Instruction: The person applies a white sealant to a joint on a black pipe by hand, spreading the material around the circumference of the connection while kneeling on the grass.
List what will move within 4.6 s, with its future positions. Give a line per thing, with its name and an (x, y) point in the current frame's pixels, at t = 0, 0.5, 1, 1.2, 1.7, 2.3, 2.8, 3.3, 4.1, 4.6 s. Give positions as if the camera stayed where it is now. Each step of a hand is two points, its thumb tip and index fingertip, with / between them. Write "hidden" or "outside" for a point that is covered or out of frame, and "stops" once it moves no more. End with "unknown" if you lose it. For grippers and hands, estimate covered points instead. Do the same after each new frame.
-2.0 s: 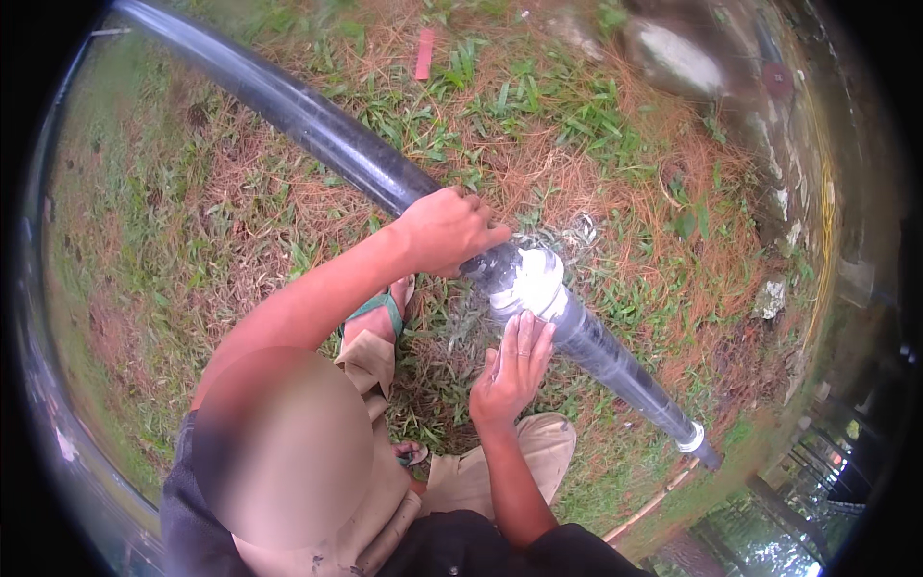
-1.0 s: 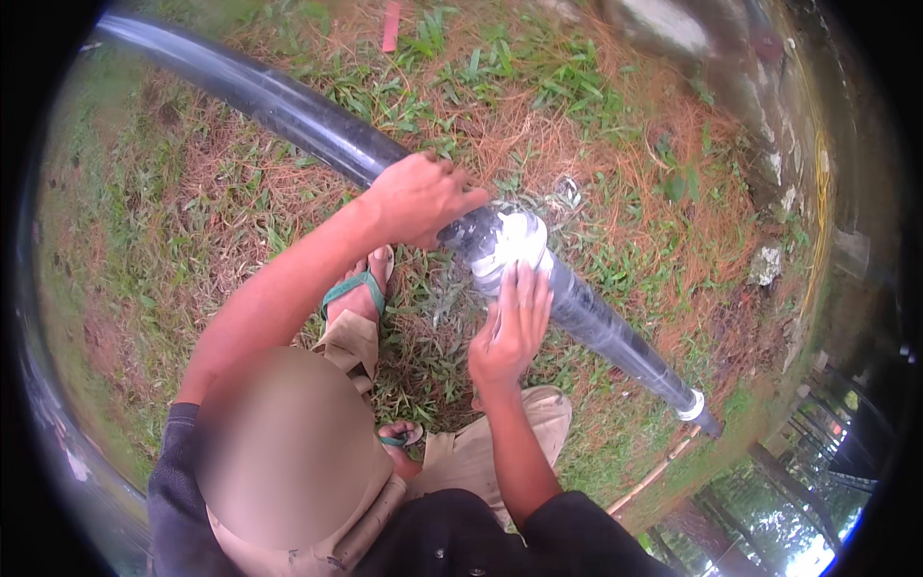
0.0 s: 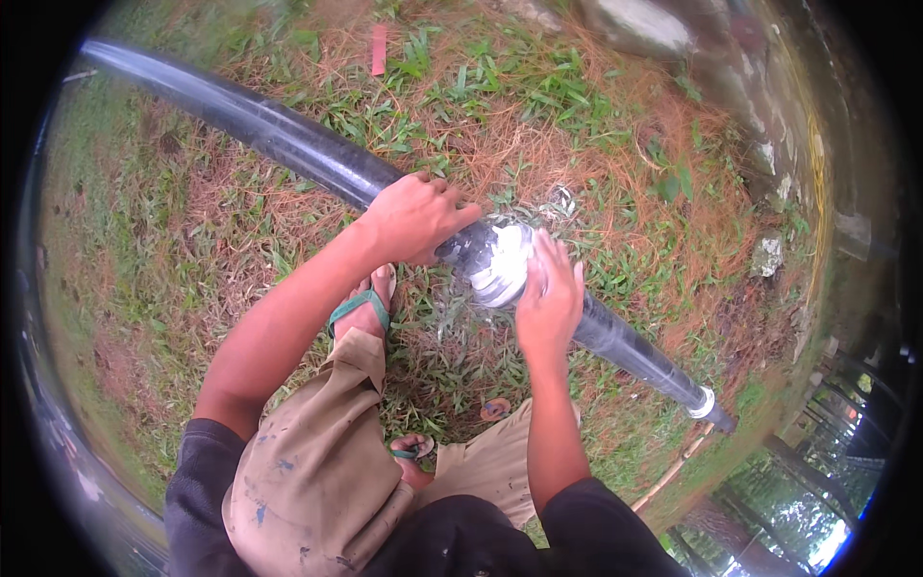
long black pipe with white joints: (466, 247) (468, 250) (475, 245) (471, 247) (462, 252) (454, 261) (451, 261) (459, 259) (450, 274) (454, 269)
small piece of sandpaper: (537, 274) (524, 315) (551, 246) (527, 310) (526, 241) hidden hidden (523, 296) (503, 330) (531, 277)
left hand: (433, 252)/(463, 211) (432, 251)/(463, 216) (437, 252)/(468, 222) (434, 251)/(468, 215) (424, 255)/(454, 216) (416, 276)/(437, 227) (412, 272)/(433, 227) (423, 275)/(440, 229) (409, 292)/(432, 245) (413, 280)/(440, 241)
right hand: (531, 264)/(537, 235) (523, 299)/(528, 269) (542, 263)/(544, 237) (519, 300)/(525, 270) (521, 247)/(524, 219) (496, 287)/(506, 254) (501, 292)/(515, 254) (513, 290)/(526, 252) (500, 319)/(506, 284) (527, 276)/(528, 249)

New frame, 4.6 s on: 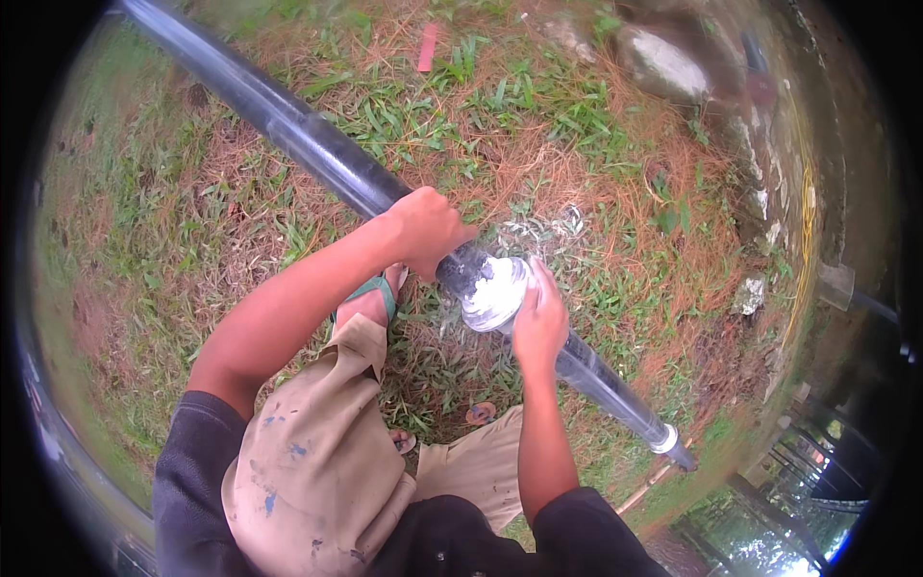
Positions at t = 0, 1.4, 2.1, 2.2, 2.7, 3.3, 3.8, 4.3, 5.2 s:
long black pipe with white joints: (463, 270) (451, 279) (449, 281) (446, 278) (448, 281) (449, 285) (442, 280) (437, 293) (425, 303)
small piece of sandpaper: (535, 286) (511, 327) (498, 359) (513, 322) (493, 356) (496, 357) (512, 305) (473, 376) (490, 335)
left hand: (422, 275)/(452, 241) (406, 281)/(441, 240) (406, 286)/(443, 249) (406, 283)/(442, 247) (410, 278)/(440, 249) (405, 282)/(441, 248) (397, 289)/(426, 247) (391, 295)/(418, 259) (392, 282)/(414, 262)
right hand: (532, 284)/(535, 259) (506, 320)/(514, 289) (501, 342)/(507, 313) (509, 313)/(515, 281) (491, 350)/(494, 316) (496, 334)/(494, 304) (508, 302)/(509, 276) (472, 365)/(472, 333) (484, 329)/(486, 302)

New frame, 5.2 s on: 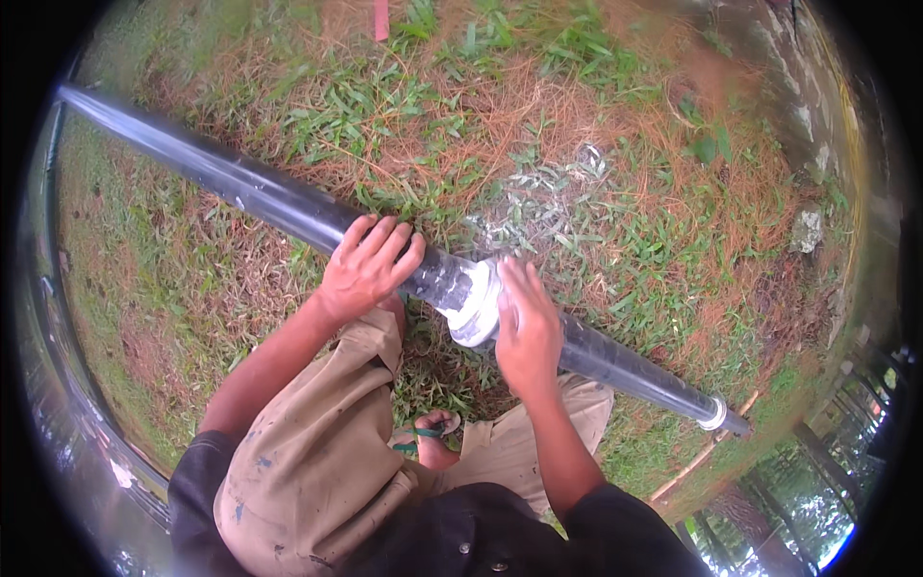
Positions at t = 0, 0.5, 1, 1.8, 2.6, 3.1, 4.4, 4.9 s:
long black pipe with white joints: (437, 280) (439, 287) (435, 290) (439, 292) (437, 298) (439, 290) (426, 286) (415, 297)
small piece of sandpaper: (512, 307) (508, 334) (506, 330) (510, 336) (502, 328) (513, 295) (506, 290) (500, 305)
left hand: (400, 262)/(417, 238) (399, 268)/(417, 244) (396, 272)/(413, 251) (402, 273)/(419, 258) (402, 276)/(418, 267) (400, 271)/(415, 258) (271, 200)/(250, 198) (252, 213)/(278, 199)
right hand: (503, 301)/(504, 270) (499, 322)/(493, 291) (503, 320)/(489, 288) (505, 325)/(494, 299) (497, 351)/(481, 323) (506, 310)/(499, 282) (503, 281)/(495, 264) (486, 340)/(489, 306)

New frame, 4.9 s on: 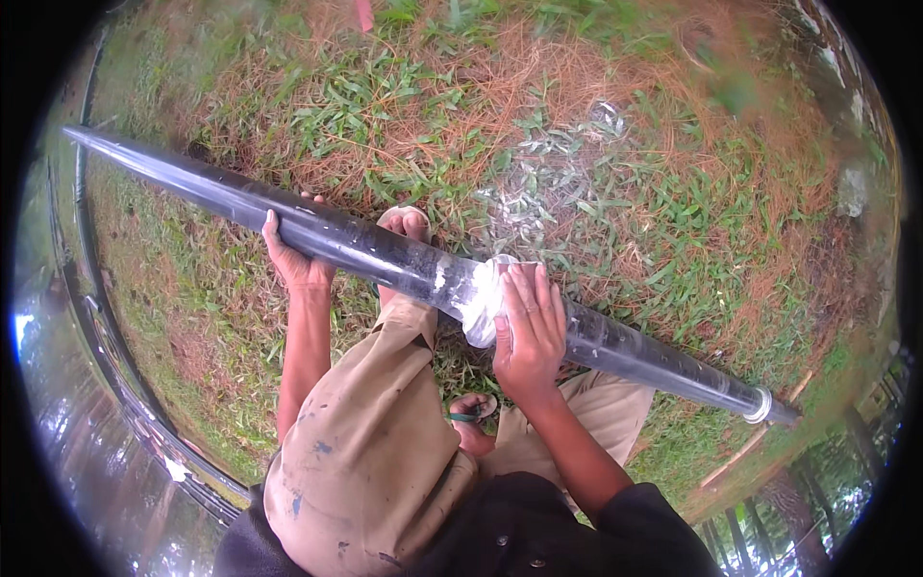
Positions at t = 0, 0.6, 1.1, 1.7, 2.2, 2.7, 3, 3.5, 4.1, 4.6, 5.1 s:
long black pipe with white joints: (437, 278) (450, 269) (455, 271) (459, 267) (456, 276) stops
small piece of sandpaper: (516, 281) (518, 292) (520, 301) (533, 284) hidden hidden hidden (540, 293) (522, 314) (526, 251) (520, 293)
left hand: (267, 212)/(294, 195) (268, 205)/(300, 182) (276, 202)/(303, 179) (281, 199)/(310, 179) (282, 204)/(311, 180) (277, 208)/(308, 181) (278, 205)/(309, 179) (281, 210)/(308, 180) (280, 212)/(308, 181) (318, 205)/(339, 203) (314, 224)/(347, 200)
right hand: (503, 320)/(504, 282) (511, 340)/(509, 300) (523, 311)/(519, 272) (534, 303)/(527, 265) (535, 331)/(528, 295) (530, 316)/(522, 276) (532, 309)/(521, 270) (537, 303)/(532, 264) (517, 302)/(511, 269) (518, 248)/(511, 243) (518, 303)/(520, 263)

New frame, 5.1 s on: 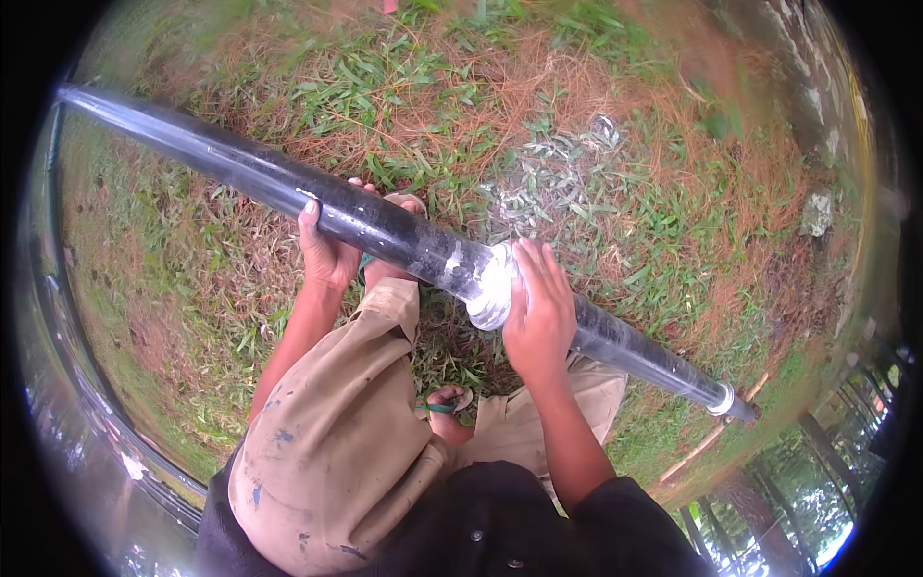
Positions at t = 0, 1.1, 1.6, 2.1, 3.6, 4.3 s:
left hand: (312, 204)/(344, 182) (322, 192)/(362, 176) (333, 190)/(368, 177) (333, 194)/(368, 181) (322, 201)/(362, 182) (316, 205)/(350, 181)
right hand: (517, 295)/(520, 258) (525, 317)/(535, 276) (538, 285)/(540, 250) (533, 308)/(537, 274) (535, 289)/(534, 255) (517, 330)/(520, 291)

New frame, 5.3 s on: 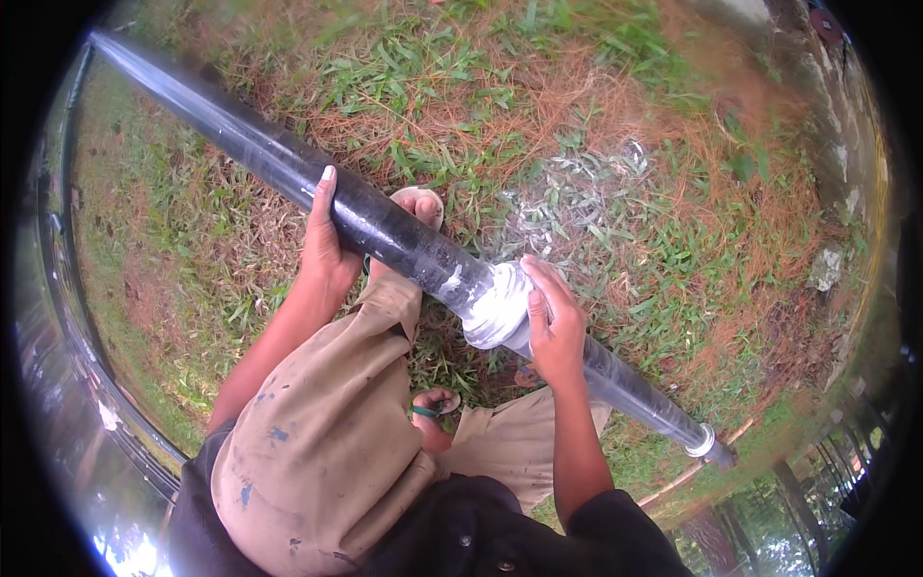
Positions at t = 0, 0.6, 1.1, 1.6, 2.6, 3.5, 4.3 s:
small piece of sandpaper: (538, 293) (530, 299) hidden hidden hidden (532, 273) (545, 291)
left hand: (330, 173)/(358, 177) (325, 200)/(359, 179) (331, 197)/(375, 177) (331, 198)/(382, 181) (333, 200)/(376, 179) (329, 182)/(356, 187) (313, 202)/(367, 176)
right hand: (533, 288)/(528, 264) (520, 319)/(535, 277) (519, 351)/(528, 313) (530, 326)/(543, 288) (525, 335)/(532, 302) (534, 261)/(517, 264) (536, 303)/(543, 270)

